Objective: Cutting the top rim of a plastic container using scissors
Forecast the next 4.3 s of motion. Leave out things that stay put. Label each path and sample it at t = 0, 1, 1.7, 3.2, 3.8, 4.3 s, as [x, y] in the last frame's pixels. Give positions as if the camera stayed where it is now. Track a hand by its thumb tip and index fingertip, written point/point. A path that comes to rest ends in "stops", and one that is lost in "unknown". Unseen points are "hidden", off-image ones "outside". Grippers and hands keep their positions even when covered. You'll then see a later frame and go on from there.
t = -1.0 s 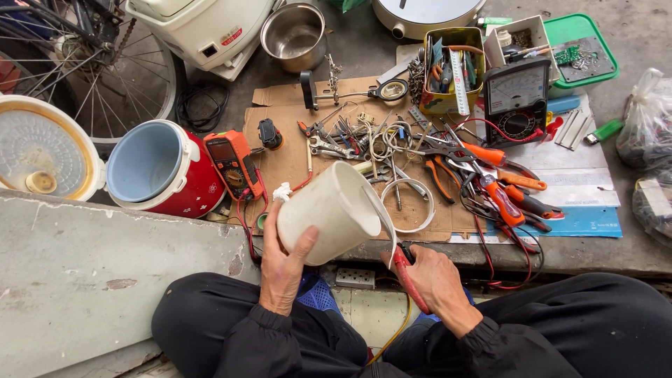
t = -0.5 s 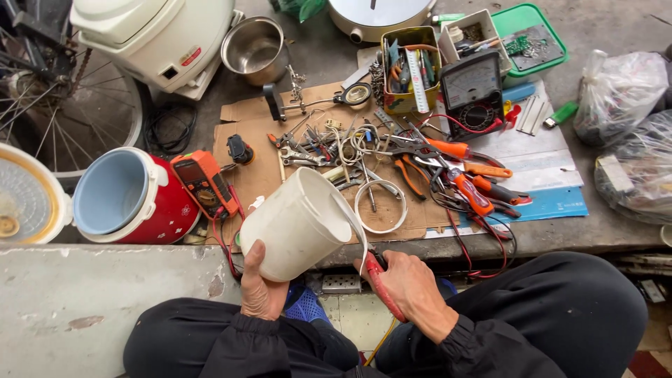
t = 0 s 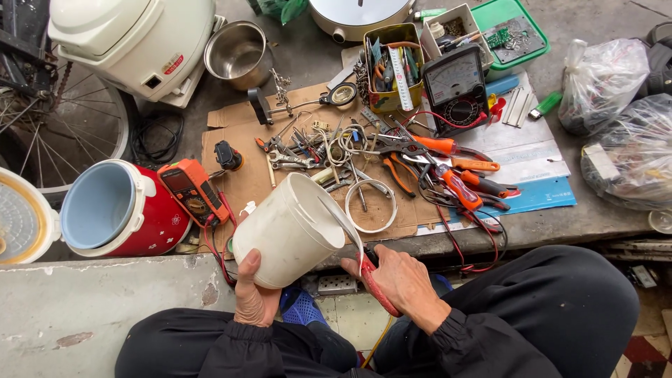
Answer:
white plastic container: [288, 231] [285, 233] [289, 233] [270, 222] [274, 222] [277, 223]
red-handled scissors: [365, 265] [373, 265] [372, 261] [362, 261] [356, 248] [357, 255]
left hand: [258, 260]/[247, 219] [246, 252]/[257, 223] [248, 252]/[263, 224] [247, 259]/[237, 216] [245, 261]/[248, 223] [243, 254]/[240, 213]
right hand: [342, 263]/[383, 282] [355, 262]/[392, 277] [357, 258]/[394, 274] [353, 256]/[388, 276] [338, 251]/[370, 263] [346, 250]/[374, 268]

